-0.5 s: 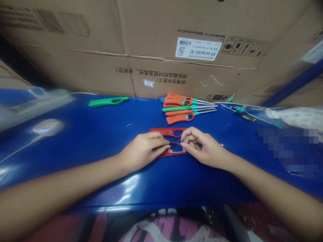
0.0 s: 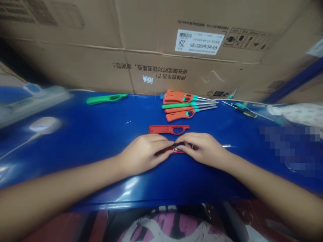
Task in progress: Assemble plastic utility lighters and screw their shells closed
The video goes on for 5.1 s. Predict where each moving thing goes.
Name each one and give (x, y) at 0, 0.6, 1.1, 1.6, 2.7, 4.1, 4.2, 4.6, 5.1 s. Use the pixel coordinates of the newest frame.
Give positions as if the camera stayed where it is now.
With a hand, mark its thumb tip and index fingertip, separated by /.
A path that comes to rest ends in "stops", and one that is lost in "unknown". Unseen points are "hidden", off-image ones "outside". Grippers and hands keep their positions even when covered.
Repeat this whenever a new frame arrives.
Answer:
right hand: (180, 147)/(176, 144) (182, 146)/(181, 148) (183, 146)/(182, 146) (180, 145)/(182, 148) (188, 151)/(184, 152) (184, 149)/(179, 149) (184, 149)/(180, 149) (185, 148)/(182, 149) (187, 147)/(185, 150)

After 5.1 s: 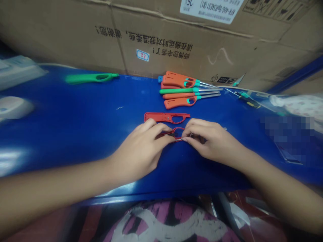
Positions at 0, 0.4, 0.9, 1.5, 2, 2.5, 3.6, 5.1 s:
red lighter shell half with metal nozzle: (176, 134) (175, 134) (176, 135) (176, 136) (176, 136) (176, 136) (179, 136) (182, 135)
right hand: (187, 138)/(185, 141) (187, 137)/(184, 140) (188, 136)/(184, 137) (189, 136)/(185, 142) (188, 137)/(185, 142) (188, 139)/(186, 144) (191, 138)/(189, 145) (206, 112)/(202, 115)

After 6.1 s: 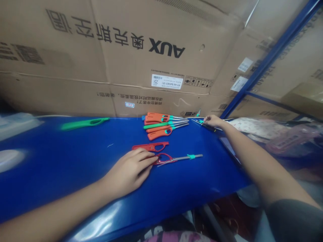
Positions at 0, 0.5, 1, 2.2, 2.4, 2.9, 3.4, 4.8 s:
small teal trigger piece: (198, 115) (198, 115) (198, 115) (200, 115) (198, 117) (159, 148) (152, 150) (163, 156)
left hand: (150, 166)/(160, 160) (151, 165)/(160, 160) (150, 166)/(160, 160) (150, 165)/(160, 159) (151, 165)/(160, 158) (159, 154)/(160, 146) (157, 156)/(154, 154) (155, 162)/(156, 157)

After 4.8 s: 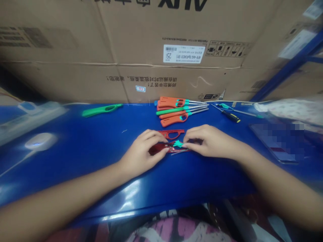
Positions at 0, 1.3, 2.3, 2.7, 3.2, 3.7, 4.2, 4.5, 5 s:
small teal trigger piece: (178, 144) (172, 149) (176, 150) stops
left hand: (168, 150)/(169, 144) (167, 157)/(170, 150) (167, 158)/(177, 152) (167, 158)/(178, 152) (167, 157)/(177, 154) (167, 157)/(177, 155) (167, 157)/(178, 155) stops
right hand: (185, 146)/(185, 148) (182, 151)/(180, 156) (184, 153)/(179, 154) (179, 151)/(180, 152) (186, 153)/(182, 157) (188, 155)/(181, 159) (191, 162)/(182, 163) (191, 166)/(182, 163) (192, 165)/(184, 162)

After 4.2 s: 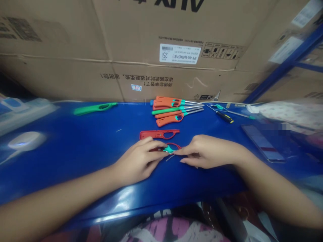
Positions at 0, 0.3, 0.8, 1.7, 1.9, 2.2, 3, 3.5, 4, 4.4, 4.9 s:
red lighter shell half with metal nozzle: (171, 149) (172, 149) (173, 148) (173, 148) (174, 148) (175, 148) (177, 150) (178, 150) (177, 150) (178, 149) (166, 153)
left hand: (161, 157)/(173, 155) (161, 157)/(174, 156) (161, 156)/(174, 155) (161, 156)/(172, 155) (161, 155)/(171, 154) (161, 155)/(170, 151) (160, 155)/(167, 154) (160, 155)/(168, 152) (160, 155)/(168, 152) (160, 155)/(170, 153) (166, 141)/(167, 132)
right hand: (185, 162)/(176, 162) (185, 166)/(176, 163) (186, 165)/(178, 162) (186, 156)/(179, 158) (185, 139)/(182, 142) (195, 115)/(201, 119) (230, 112)/(234, 110) (227, 113)/(231, 110) (233, 104)/(234, 104) (225, 101)/(227, 100) (196, 104)/(195, 105)

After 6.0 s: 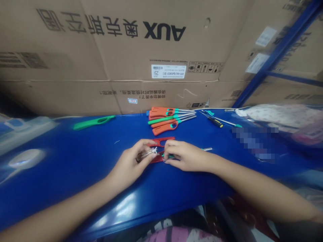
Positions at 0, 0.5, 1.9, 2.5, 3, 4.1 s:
left hand: (155, 155)/(155, 146) (154, 155)/(157, 147) (157, 159)/(161, 154) stops
right hand: (167, 162)/(166, 162) (162, 160)/(166, 158) (160, 157)/(162, 158) stops

